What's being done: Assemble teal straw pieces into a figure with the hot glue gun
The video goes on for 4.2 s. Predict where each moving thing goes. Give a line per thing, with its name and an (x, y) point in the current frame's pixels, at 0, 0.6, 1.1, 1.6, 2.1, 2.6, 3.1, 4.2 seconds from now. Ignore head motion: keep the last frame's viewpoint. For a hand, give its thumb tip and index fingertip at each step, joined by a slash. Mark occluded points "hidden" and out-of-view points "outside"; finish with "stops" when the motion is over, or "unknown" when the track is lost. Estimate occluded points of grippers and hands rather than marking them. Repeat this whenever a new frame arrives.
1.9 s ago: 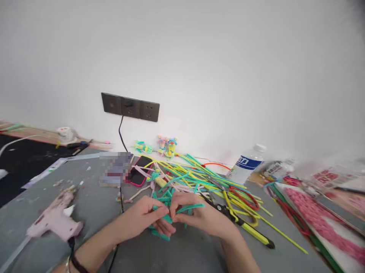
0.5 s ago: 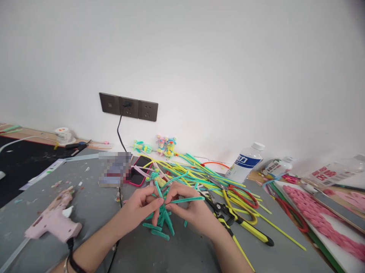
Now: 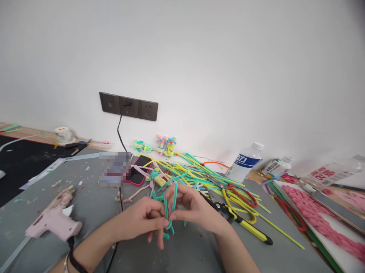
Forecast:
teal pipe cleaner piece: (171, 206) (175, 203) (175, 197) (174, 198) (174, 196) (171, 197) (167, 198) (157, 196)
left hand: (173, 222)/(165, 230) (174, 220)/(167, 228) (168, 211)/(164, 217) (168, 206)/(166, 221) (165, 203)/(163, 219) (167, 204)/(167, 209) (163, 198)/(162, 199) (166, 201)/(160, 197)
right hand: (169, 220)/(165, 199) (169, 213)/(172, 206) (168, 200)/(174, 199) (169, 200)/(174, 199) (174, 200)/(173, 194) (172, 199)/(173, 196) (167, 201)/(170, 199) (164, 204)/(167, 204)

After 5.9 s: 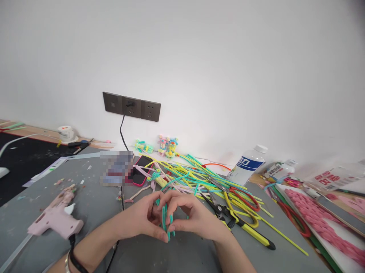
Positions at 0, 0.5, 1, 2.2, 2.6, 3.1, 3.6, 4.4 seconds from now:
teal pipe cleaner piece: (165, 217) (166, 216) (168, 202) (167, 200) (168, 197) stops
left hand: (169, 243)/(168, 208) (169, 239)/(167, 212) (172, 206)/(170, 215) (167, 203)/(167, 219) (167, 200)/(163, 216) (165, 207)/(163, 223) (168, 202)/(164, 215) (169, 203)/(168, 204)
right hand: (167, 231)/(169, 227) (168, 220)/(168, 215) (171, 196)/(172, 196) (168, 194)/(172, 195) (172, 192)/(174, 193) (170, 194)/(173, 193) (176, 187)/(177, 187) (174, 189)/(174, 189)

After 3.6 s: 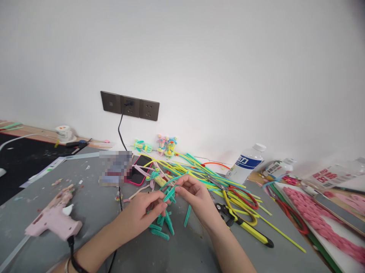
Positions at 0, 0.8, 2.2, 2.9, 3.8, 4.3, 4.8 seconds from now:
teal pipe cleaner piece: (169, 195) (169, 196) (165, 192) (170, 196) (168, 207) stops
folded teal pipe cleaner: hidden hidden hidden (159, 194) (161, 204) (163, 205) (164, 209)
left hand: (167, 202)/(163, 214) (168, 202)/(167, 203) (160, 191)/(161, 192) (164, 191)/(162, 190) (171, 207)/(160, 203) stops
right hand: (175, 186)/(176, 187) (173, 188)/(173, 188) (166, 198)/(170, 199) (173, 195)/(174, 199) (167, 200)/(169, 200) (165, 202)/(169, 201) (164, 204)/(169, 200)

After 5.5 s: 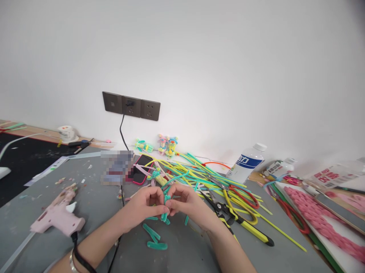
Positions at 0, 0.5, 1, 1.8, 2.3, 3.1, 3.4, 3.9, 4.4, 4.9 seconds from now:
teal pipe cleaner piece: (167, 206) (165, 210) (164, 231) (164, 231) (164, 231) (164, 231) hidden hidden hidden hidden
teal pipe cleaner piece: (186, 220) (186, 220) (190, 211) (179, 183) (176, 184) (195, 179) (198, 177) (199, 182) (194, 202) (208, 193)
folded teal pipe cleaner: hidden hidden hidden hidden hidden hidden (165, 226) (170, 203) (162, 198) (168, 194)
left hand: (172, 210)/(162, 206) (170, 204)/(163, 208) (169, 215)/(167, 217) (167, 201)/(164, 196) (161, 189)/(159, 194) (169, 222)/(164, 227) (166, 240)/(162, 228) (164, 200)/(163, 203) (163, 198)/(164, 198) (163, 194)/(160, 196)
right hand: (164, 204)/(170, 202) (175, 200)/(178, 202) (196, 206)/(187, 203) (181, 185)/(179, 189) (181, 181)/(181, 185) (194, 172)/(186, 184) (198, 170)/(189, 180) (187, 175)/(180, 182) (167, 196)/(171, 198) (193, 172)/(184, 173)

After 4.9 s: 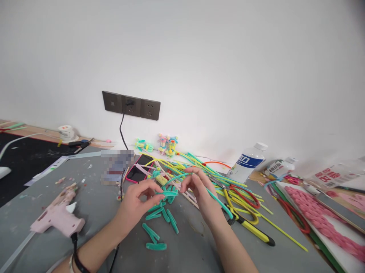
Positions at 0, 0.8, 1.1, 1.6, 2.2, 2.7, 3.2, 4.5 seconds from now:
teal pipe cleaner piece: (209, 193) (198, 184) (192, 190) (191, 191) (193, 195) (187, 185) (186, 184) (188, 189)
right hand: (194, 172)/(184, 173) (178, 185)/(180, 188) (170, 192)/(173, 195) (167, 194)/(171, 197) (167, 196)/(171, 200) (176, 186)/(177, 185) (176, 185)/(176, 185) (180, 186)/(175, 188)

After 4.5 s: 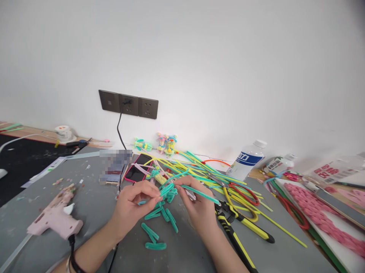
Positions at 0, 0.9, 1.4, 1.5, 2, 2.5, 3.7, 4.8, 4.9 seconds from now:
teal pipe cleaner piece: (187, 188) (186, 201) (188, 198) (188, 199) (186, 186) (175, 199) (158, 196) (158, 192) (159, 191)
folded teal pipe cleaner: (166, 191) (168, 195) (168, 194) (168, 194) (170, 220) (167, 219) stops
left hand: (160, 197)/(159, 201) (162, 201)/(161, 205) (160, 200)/(161, 204) (160, 199)/(161, 203) (169, 224)/(168, 222) (169, 201)/(164, 207) (153, 181)/(149, 190) stops
right hand: (179, 185)/(174, 187) (179, 190)/(182, 200) (178, 190)/(180, 196) (178, 190)/(181, 196) (180, 185)/(179, 188) (167, 201)/(165, 204) (164, 196)/(171, 205) (162, 204)/(163, 207) (164, 199)/(167, 206)

